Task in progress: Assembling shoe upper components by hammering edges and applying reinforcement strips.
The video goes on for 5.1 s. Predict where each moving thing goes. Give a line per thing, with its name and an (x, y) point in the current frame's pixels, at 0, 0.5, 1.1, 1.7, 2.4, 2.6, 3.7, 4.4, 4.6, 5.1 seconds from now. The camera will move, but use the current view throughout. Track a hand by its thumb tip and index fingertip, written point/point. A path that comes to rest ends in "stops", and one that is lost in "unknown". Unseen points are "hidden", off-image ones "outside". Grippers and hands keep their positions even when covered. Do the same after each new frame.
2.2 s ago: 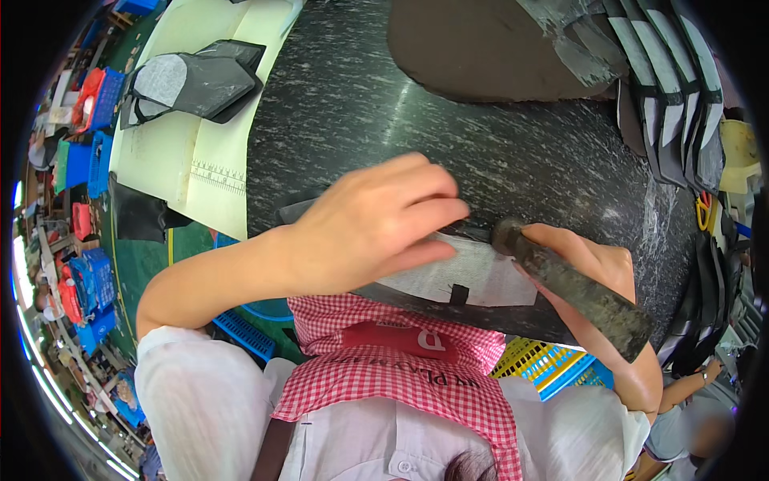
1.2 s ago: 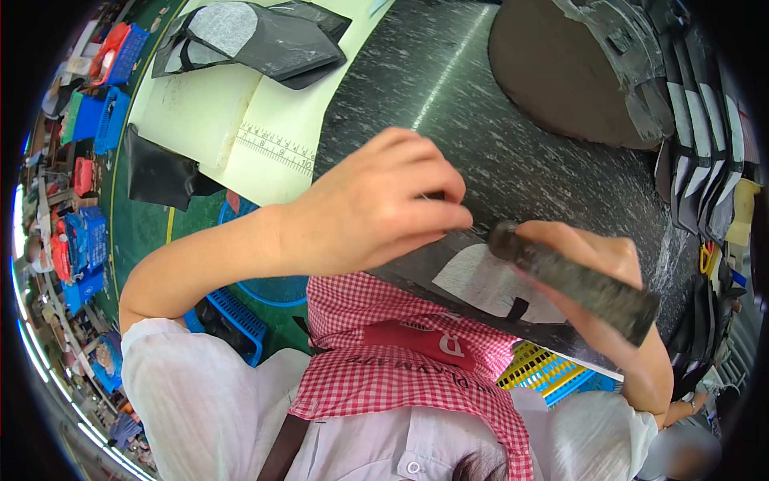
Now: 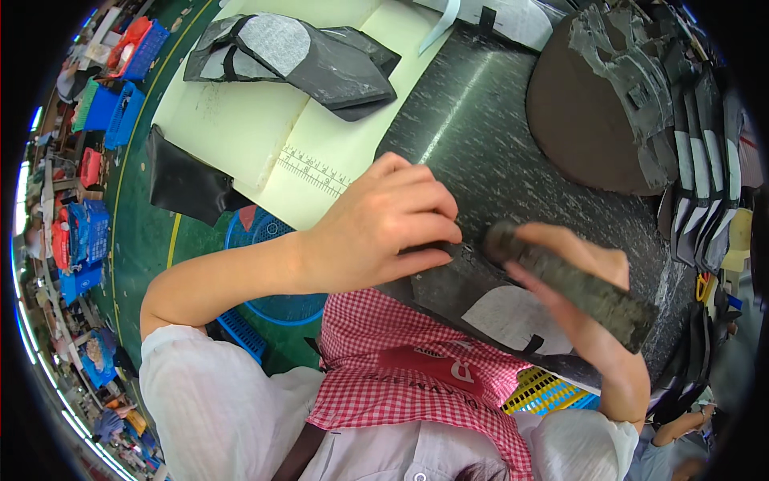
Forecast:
metal hammer with wooden handle: (570, 284) (530, 245) (558, 367) (717, 217) (360, 32) (400, 14) (598, 369) (610, 350) (616, 346) (592, 356)
dark shoe upper with white patch: (517, 319) (522, 323) (538, 333) (711, 151) (729, 189) stops
dark shoe upper with white patch: (286, 52) (286, 52) (286, 52) (283, 51) (278, 77) (217, 184) (493, 332) (507, 339) (506, 322) (498, 329)
dark shoe upper with white patch: (367, 51) (367, 51) (367, 51) (367, 51) (335, 68) (306, 70) (359, 41) stops
left hand: (426, 259)/(445, 240) (410, 263)/(431, 248) (411, 165)/(413, 167) (318, 57)/(325, 31) (296, 108)/(285, 80) (206, 219)/(184, 210) (555, 301)/(564, 289) (533, 312)/(555, 301) (532, 325)/(556, 317) (508, 319)/(529, 314)
right hand: (517, 275)/(522, 238) (494, 271)/(496, 227) (550, 364)/(561, 352) (715, 223)/(728, 195) (343, 52)/(345, 25) (386, 28)/(390, 5) (578, 358)/(590, 322) (580, 338)/(594, 314) (585, 336)/(600, 312) (567, 345)/(573, 317)

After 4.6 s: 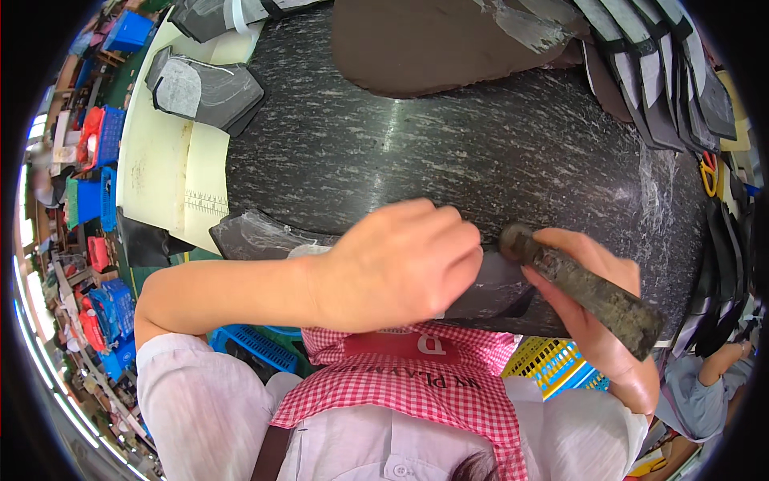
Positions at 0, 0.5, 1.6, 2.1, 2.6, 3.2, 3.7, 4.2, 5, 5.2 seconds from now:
metal hammer with wooden handle: (580, 286) (546, 308) (595, 282) (566, 287) (540, 275) (516, 262) (470, 238) (456, 218) (398, 235) (362, 203)
dark shoe upper with white patch: (396, 286) (395, 298) (479, 288) (465, 290) (436, 287) (399, 285) (369, 285) (349, 282) (346, 288) (357, 293)
left hand: (443, 283)/(472, 266) (412, 282)/(437, 270) (474, 258)/(493, 238) (443, 262)/(470, 240) (420, 265)/(433, 237) (387, 266)/(390, 241) (340, 258)/(355, 235) (315, 252)/(329, 226) (308, 264)/(315, 231) (300, 266)/(307, 235)
right hand: (530, 281)/(536, 244) (506, 298)/(499, 261) (555, 262)/(554, 224) (527, 280)/(521, 232) (490, 270)/(493, 232) (460, 263)/(449, 217) (414, 249)/(409, 215) (393, 217)/(386, 176) (351, 234)/(338, 199) (338, 228)/(320, 190)

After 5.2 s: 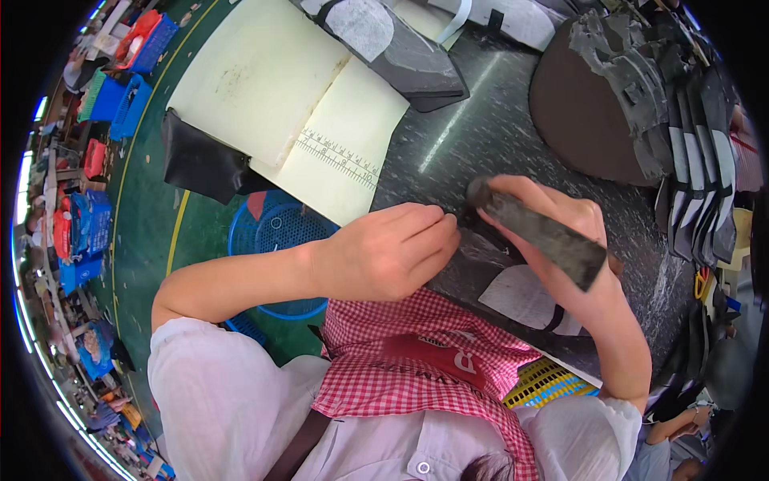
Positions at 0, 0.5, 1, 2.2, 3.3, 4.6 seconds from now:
metal hammer with wooden handle: (537, 232) (552, 327) (716, 187) (601, 360) (588, 346) (616, 322)
dark shoe upper with white patch: (529, 301) (543, 304) (731, 172) (731, 198) stops
dark shoe upper with white patch: (379, 38) (379, 38) (506, 186) (493, 315) (496, 310) (536, 307)
left hand: (418, 259)/(446, 234) (364, 102)/(398, 72) (447, 222)/(522, 156) (552, 291)/(567, 283) (517, 305)/(534, 295) (511, 293)/(541, 272)
right hand: (502, 242)/(502, 205) (547, 328)/(561, 299) (708, 165)/(722, 165) (573, 354)/(584, 319) (572, 329)/(578, 294) (590, 304)/(601, 275)

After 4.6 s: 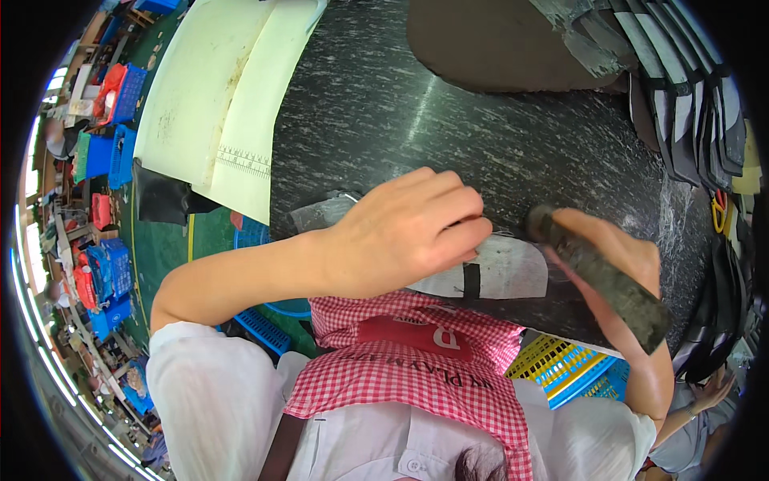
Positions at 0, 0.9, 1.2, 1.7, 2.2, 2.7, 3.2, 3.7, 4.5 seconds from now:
metal hammer with wooden handle: (598, 277) (540, 258) (510, 259) (478, 219) (445, 237) (395, 224) (681, 252) (727, 258) hidden
dark shoe upper with white patch: (481, 269) (447, 268) (438, 270) (427, 268) (400, 273) (411, 274) (467, 287) (461, 316) (461, 316)
left hand: (453, 255)/(479, 226) (421, 253)/(428, 228) (388, 250)/(398, 233) (359, 239)/(383, 228) (340, 237)/(354, 214) (335, 243)/(343, 223) (468, 301)/(507, 247) (456, 307)/(484, 239) (291, 478)/(285, 480)
right hand: (559, 256)/(563, 216) (493, 257)/(481, 214) (471, 255)/(455, 204) (432, 222)/(423, 184) (417, 226)/(402, 196) (407, 218)/(380, 178) (671, 221)/(687, 189) (718, 210)/(737, 195) (306, 183)/(299, 167)

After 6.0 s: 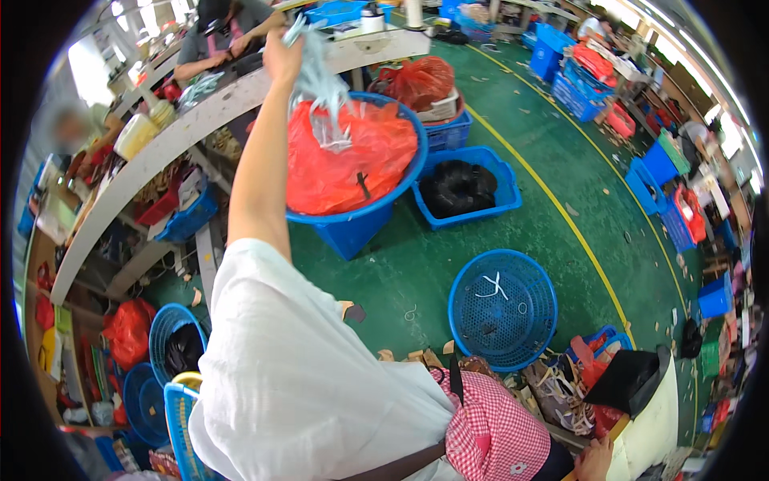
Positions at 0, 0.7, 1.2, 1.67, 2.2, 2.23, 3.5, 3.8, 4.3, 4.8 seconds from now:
bundle of pale blue strips: (312, 72) (316, 46) (463, 156) (614, 366) (644, 464) (647, 464) (648, 448) stops
left hand: (304, 45)/(287, 41) outside unknown
right hand: (575, 459)/(582, 450) (577, 457)/(583, 449) (573, 458)/(577, 457) (632, 431)/(671, 420) outside outside outside outside outside outside

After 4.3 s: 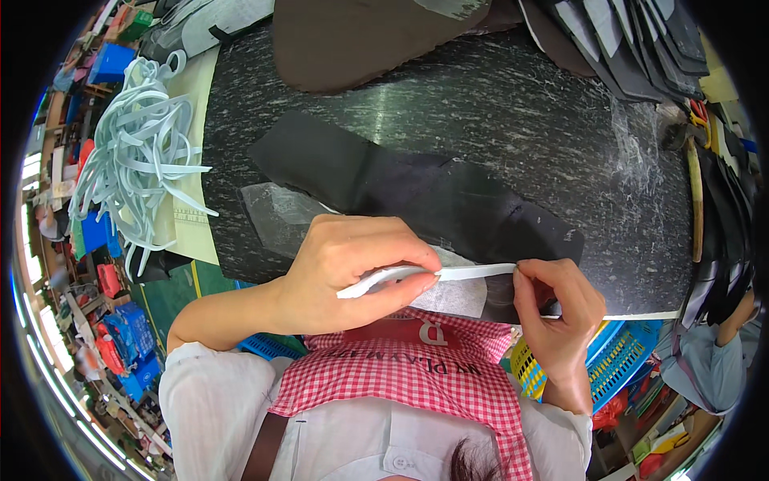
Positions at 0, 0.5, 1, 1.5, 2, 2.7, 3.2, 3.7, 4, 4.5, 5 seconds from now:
dark shoe upper with white patch: (427, 240) (427, 240) (427, 240) (392, 252) (403, 237) (413, 239) (413, 239) (413, 239) (413, 239) (397, 234) (382, 228)
long pale blue strip: (433, 273) (438, 256) (410, 243) (405, 243) (411, 223) (441, 220) (441, 220) (441, 220) (441, 220) (434, 222) (416, 225)
short pale blue strip piece: hidden hidden hidden hidden hidden (432, 318) (437, 314) (424, 327) (402, 343) (332, 218) (314, 211)
left hand: (416, 283)/(428, 269) (423, 260)/(433, 247) (366, 250)/(371, 233) (344, 239)/(343, 207) (279, 282)/(298, 266) (394, 337)/(408, 331) (422, 325)/(427, 312) (402, 338)/(416, 322) (396, 349)/(406, 328) (342, 231)/(341, 214) (318, 219)/(317, 205)
right hand: (520, 279)/(523, 268) (508, 295)/(497, 271) (475, 308)/(457, 281) (412, 306)/(396, 265) (426, 293)/(410, 258) (447, 318)/(448, 310) (446, 313)/(447, 303) (445, 336)/(449, 320) (420, 345)/(418, 333) (391, 281)/(377, 249) (383, 289)/(367, 238)

